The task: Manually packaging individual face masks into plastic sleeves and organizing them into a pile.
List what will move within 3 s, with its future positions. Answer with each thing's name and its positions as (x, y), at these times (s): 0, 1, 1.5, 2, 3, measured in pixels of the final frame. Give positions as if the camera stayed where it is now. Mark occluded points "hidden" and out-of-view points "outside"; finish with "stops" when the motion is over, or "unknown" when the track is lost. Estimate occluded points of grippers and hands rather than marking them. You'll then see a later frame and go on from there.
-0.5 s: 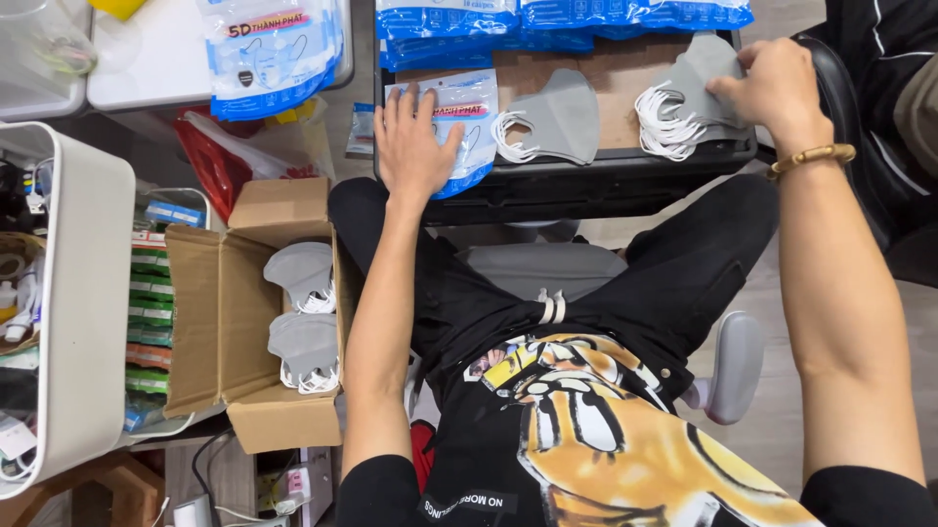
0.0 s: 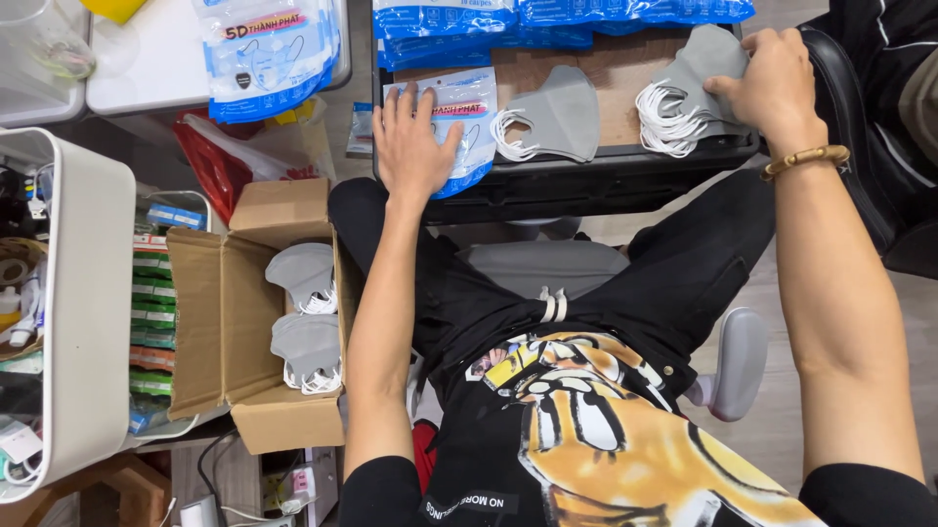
gray face mask: (701, 75) (701, 75) (706, 67) (658, 82) (559, 111)

